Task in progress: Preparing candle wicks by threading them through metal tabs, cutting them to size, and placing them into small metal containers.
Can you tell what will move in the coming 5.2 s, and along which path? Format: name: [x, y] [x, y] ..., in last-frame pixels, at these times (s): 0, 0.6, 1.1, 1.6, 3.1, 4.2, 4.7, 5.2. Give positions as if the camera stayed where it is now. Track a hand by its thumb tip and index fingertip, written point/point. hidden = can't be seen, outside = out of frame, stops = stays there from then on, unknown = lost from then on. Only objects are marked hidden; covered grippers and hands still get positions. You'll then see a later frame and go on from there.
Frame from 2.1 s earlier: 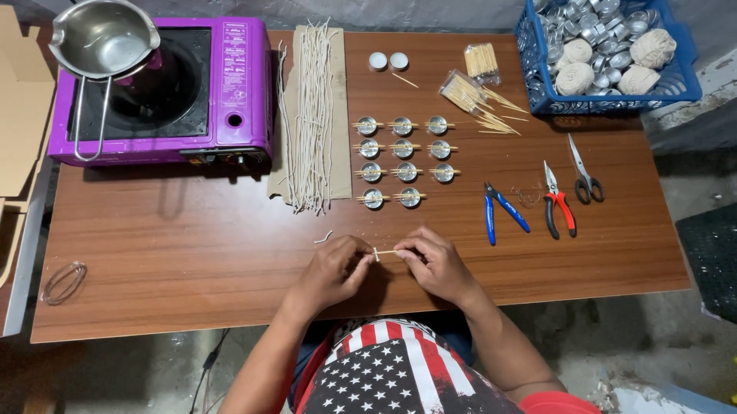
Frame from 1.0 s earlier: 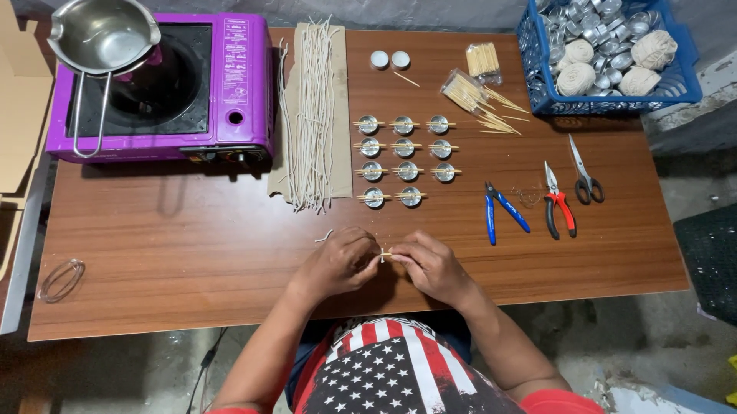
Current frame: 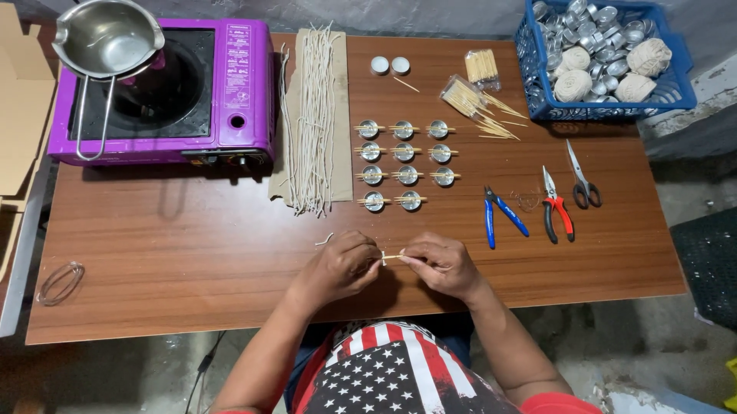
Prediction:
left hand: [382, 263]/[377, 259] [386, 262]/[379, 260] [387, 261]/[382, 259] [384, 259]/[379, 253] [385, 251]/[387, 248] [379, 251]/[377, 250] [381, 249]/[379, 247] [372, 254]/[370, 249]
right hand: [403, 258]/[399, 258] [403, 258]/[399, 257] [404, 258]/[399, 258] [407, 252]/[406, 252] [406, 249]/[405, 246] [398, 253]/[397, 247] [404, 249]/[404, 240] [569, 104]/[566, 98]

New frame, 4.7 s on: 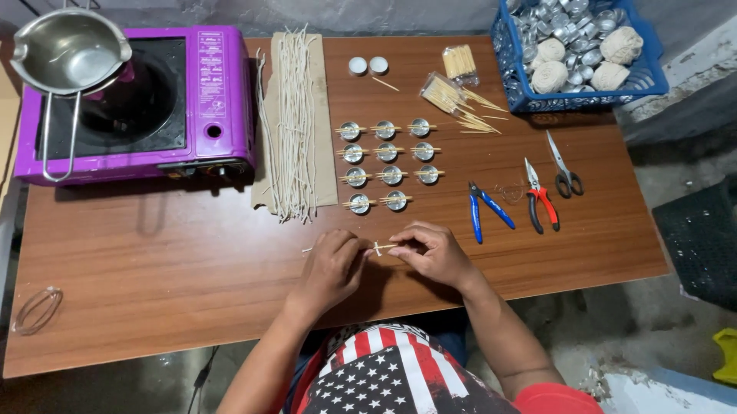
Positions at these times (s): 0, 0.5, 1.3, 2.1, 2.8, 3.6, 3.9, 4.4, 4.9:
toothpick holder with white wick: [378, 247] [364, 251] [359, 251] [363, 252] [365, 262] stops
small metal tealight cup: hidden hidden hidden [554, 63] [552, 70] [438, 197] stops
left hand: [368, 253]/[366, 251] [359, 258]/[357, 253] [354, 258]/[352, 255] [356, 258]/[355, 256] [359, 269]/[357, 265] [363, 264]/[363, 260] stops
right hand: [391, 251]/[391, 242] [545, 96]/[543, 91] [535, 67]/[531, 74] [557, 79]/[551, 51] [549, 81]/[548, 53] [436, 213]/[441, 180] [427, 216]/[443, 182] [423, 212]/[441, 184] [423, 209]/[440, 183]

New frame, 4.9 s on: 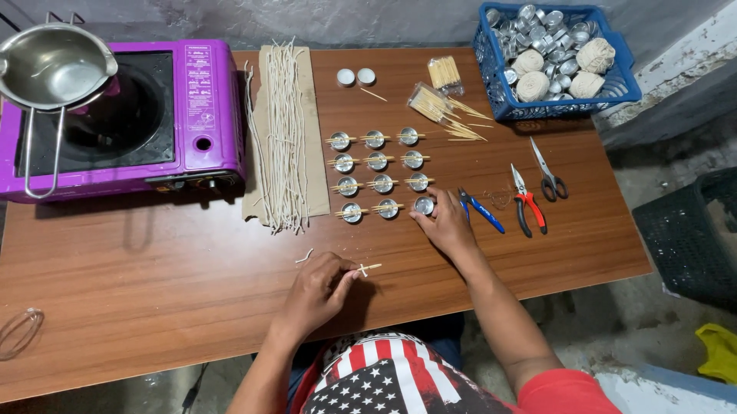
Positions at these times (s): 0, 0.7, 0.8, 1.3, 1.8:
toothpick holder with white wick: [363, 269] [378, 260] [379, 260] [411, 223] [425, 204]
left hand: [357, 275]/[357, 270] [367, 266]/[369, 263] [369, 267]/[370, 264] [351, 272]/[349, 263] [351, 292]/[348, 285]
right hand: [413, 216]/[429, 189] [392, 258]/[387, 254] [391, 260]/[388, 254] [425, 223]/[424, 221] [439, 204]/[438, 200]

